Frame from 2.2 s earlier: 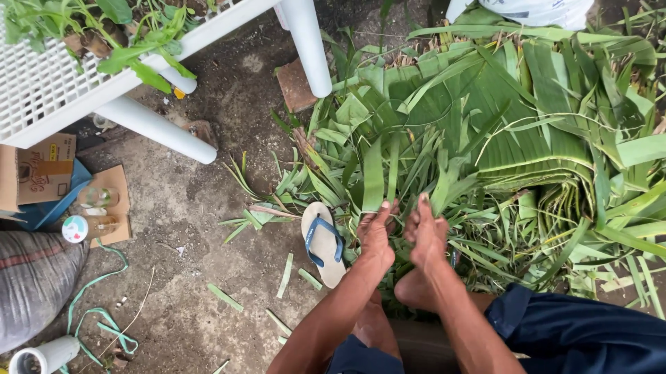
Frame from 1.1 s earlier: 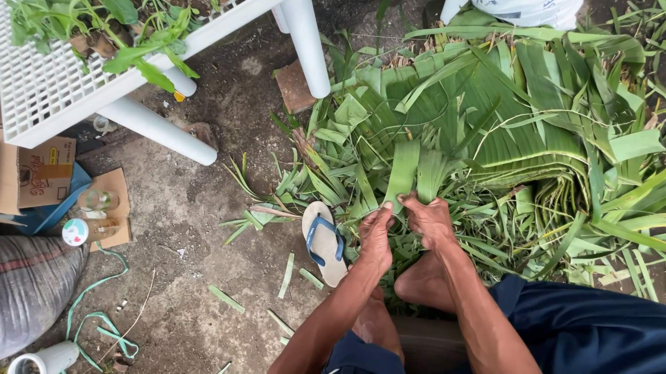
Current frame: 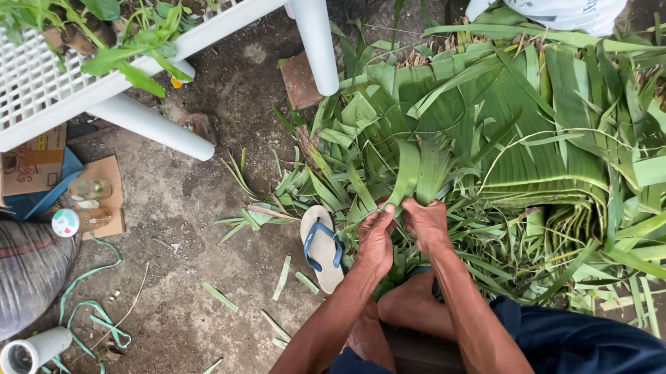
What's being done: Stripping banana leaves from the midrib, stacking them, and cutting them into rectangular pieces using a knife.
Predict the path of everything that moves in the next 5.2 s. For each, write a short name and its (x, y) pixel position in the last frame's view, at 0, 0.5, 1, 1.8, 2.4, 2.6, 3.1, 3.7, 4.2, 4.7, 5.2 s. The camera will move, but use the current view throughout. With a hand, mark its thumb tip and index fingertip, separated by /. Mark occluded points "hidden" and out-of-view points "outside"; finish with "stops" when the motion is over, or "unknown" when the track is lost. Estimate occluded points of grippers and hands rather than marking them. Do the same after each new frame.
bundle of banana leaf strips: (433, 175) (614, 89) (451, 173) (443, 172) (432, 175) (481, 169) (466, 170) (456, 176) (472, 169) (424, 185) (444, 183)
wide banana leaf piece: (405, 175) (400, 148) (394, 176) (386, 173) (359, 197) (345, 197) (360, 201) (355, 199) (356, 190) (381, 200) (379, 185)
left hand: (390, 209)/(388, 205) (385, 212)/(382, 217) (382, 201)/(387, 206) (380, 210)/(385, 210) (366, 205)/(373, 208) (359, 193)/(369, 186) (390, 218)/(390, 210) (370, 209)/(375, 207) (369, 209)/(376, 203) (379, 219)/(380, 223) (364, 207)/(363, 199)
right hand: (404, 203)/(405, 205) (636, 99)/(619, 108) (411, 184)/(416, 202) (413, 193)/(411, 189) (396, 195)/(409, 201) (462, 170)/(468, 182) (440, 201)/(446, 195) (417, 194)/(427, 199) (441, 191)/(438, 191) (393, 214)/(401, 215) (410, 205)/(416, 216)

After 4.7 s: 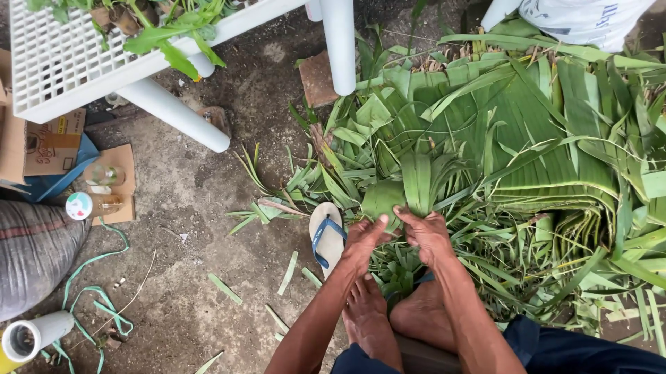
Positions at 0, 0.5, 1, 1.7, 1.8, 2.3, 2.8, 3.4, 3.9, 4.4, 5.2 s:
bundle of banana leaf strips: (427, 185) (446, 183) (433, 181) (443, 178) (439, 181) (437, 178) (435, 178) (460, 170) (539, 170) (475, 177) (463, 178)
wide banana leaf piece: (384, 199) (383, 186) (385, 181) (396, 184) (398, 184) (400, 186) (400, 185) (405, 191) (382, 189) (371, 188) (376, 195)
left hand: (382, 218)/(383, 223) (368, 206)/(367, 199) (373, 204)/(371, 196) (378, 207)/(375, 198) (380, 208)/(377, 199) (387, 208)/(383, 198) (384, 208)/(381, 199) (386, 211)/(384, 202) (374, 203)/(374, 193) (366, 199)/(368, 189) (368, 207)/(370, 202)
right hand: (397, 211)/(404, 213) (413, 203)/(418, 215) (401, 208)/(412, 208) (414, 203)/(420, 207) (411, 207)/(416, 208) (410, 209)/(413, 204) (408, 210)/(414, 207) (432, 183)/(443, 181) (509, 170)/(503, 176) (442, 186)/(445, 199) (434, 187)/(430, 191)

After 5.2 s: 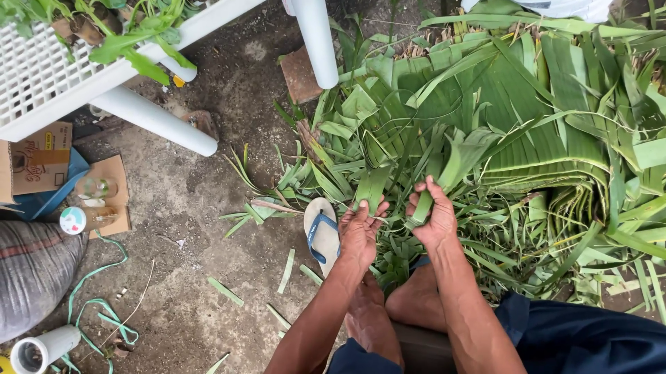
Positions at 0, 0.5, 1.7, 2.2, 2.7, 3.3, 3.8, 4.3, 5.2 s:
bundle of banana leaf strips: (458, 164) (438, 166) (425, 169) (424, 170) (424, 173) (425, 172) (521, 148) (437, 167) (449, 166)
wide banana leaf piece: (371, 187) (371, 187) (392, 187) (391, 188) (395, 182) (395, 184) (379, 196) (381, 195) (372, 193)
left hand: (364, 200)/(366, 195) (364, 202)/(365, 197) (382, 204)/(381, 199) (384, 207)/(382, 203) (388, 204)/(388, 203) (381, 204)/(385, 206) (368, 204)/(372, 206) (372, 204)/(375, 209) (376, 205)/(384, 209)
right hand: (428, 175)/(425, 179) (411, 181)/(406, 189) (399, 205)/(404, 200) (399, 206)/(405, 203) (398, 209)/(407, 204) (401, 208)/(403, 197) (493, 152)/(478, 154) (401, 193)/(405, 206) (416, 188)/(418, 191)

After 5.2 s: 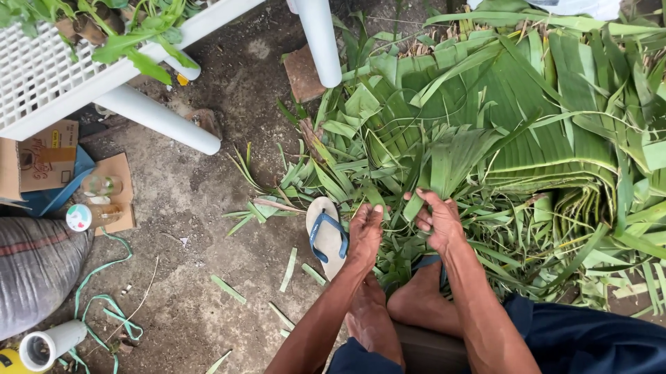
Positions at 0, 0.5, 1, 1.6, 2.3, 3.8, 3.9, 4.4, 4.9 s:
bundle of banana leaf strips: (450, 166) (434, 172) (417, 181) (507, 154) (485, 211) (373, 219) (378, 211) (371, 224) (367, 221)
wide banana leaf piece: (373, 194) (387, 196) hidden hidden hidden hidden hidden hidden hidden
left hand: (377, 207)/(385, 210) (391, 214)/(392, 210) (394, 221)/(393, 219) (341, 180)/(342, 173) (415, 193)/(409, 191) (330, 172)/(359, 183) (353, 180)/(371, 176) (375, 240)/(377, 186) (354, 221)/(358, 182)
right hand: (417, 189)/(418, 192) (404, 201)/(405, 203) (398, 206)/(404, 211) (470, 165)/(474, 175) (478, 211)/(438, 214) (399, 259)/(387, 251) (412, 255)/(397, 245) (439, 304)/(411, 291) (459, 262)/(496, 197)

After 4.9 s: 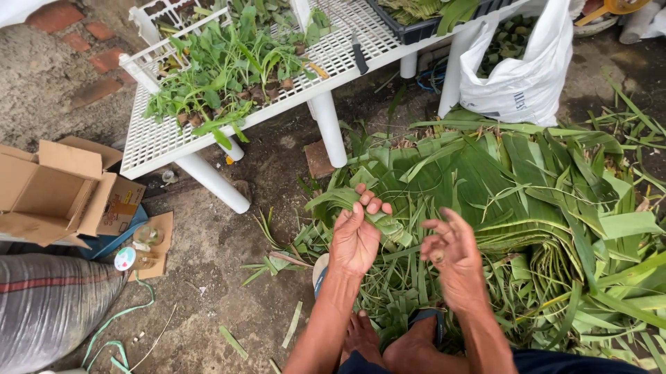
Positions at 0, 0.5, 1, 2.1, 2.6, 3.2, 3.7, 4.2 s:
bundle of banana leaf strips: (364, 208) (377, 213) (369, 210) (315, 190) (363, 192) (425, 214) (427, 210) (421, 209)
black-handled knife: (358, 53) (358, 53) (358, 53) (381, 83) (482, 207) (541, 274) (531, 257) (542, 236)
left hand: (356, 204)/(360, 186) (377, 216)/(380, 191) (369, 212)/(372, 190) (321, 186)/(322, 177) (367, 183)/(373, 179) (450, 215)/(447, 204) (463, 224)/(456, 206) (447, 214)/(438, 194)
right hand: (428, 247)/(448, 204) (424, 256)/(426, 221) (411, 252)/(412, 227) (396, 98)/(393, 99) (449, 209)/(442, 219) (499, 263)/(500, 239) (496, 256)/(494, 237) (482, 253)/(474, 243)

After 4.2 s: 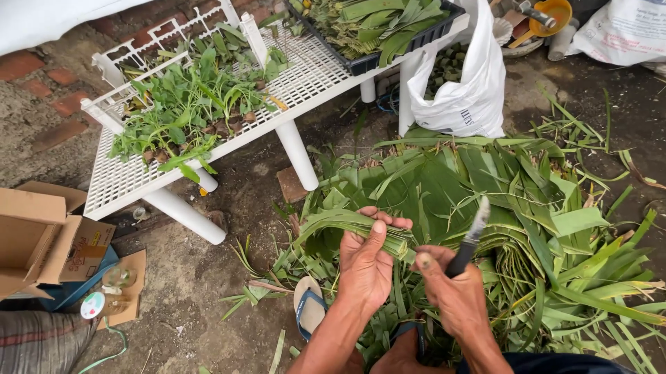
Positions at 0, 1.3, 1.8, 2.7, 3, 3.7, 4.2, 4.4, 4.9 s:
black-handled knife: (470, 239) (415, 260) (403, 263) (433, 271) (439, 270) (436, 264) (427, 272) (428, 269) (423, 264)
left hand: (381, 226)/(373, 209) (363, 223)/(362, 206) (370, 226)/(369, 210) (393, 239)/(389, 220) (400, 244)/(392, 223) (405, 246)/(399, 228) stops
right hand: (422, 261)/(417, 253) (404, 283)/(398, 271) (402, 282)/(398, 263) (417, 271)/(424, 257) (420, 273)/(427, 256) (428, 274)/(425, 254) (423, 284)/(419, 262) (427, 283)/(424, 263) (420, 278)/(414, 257)

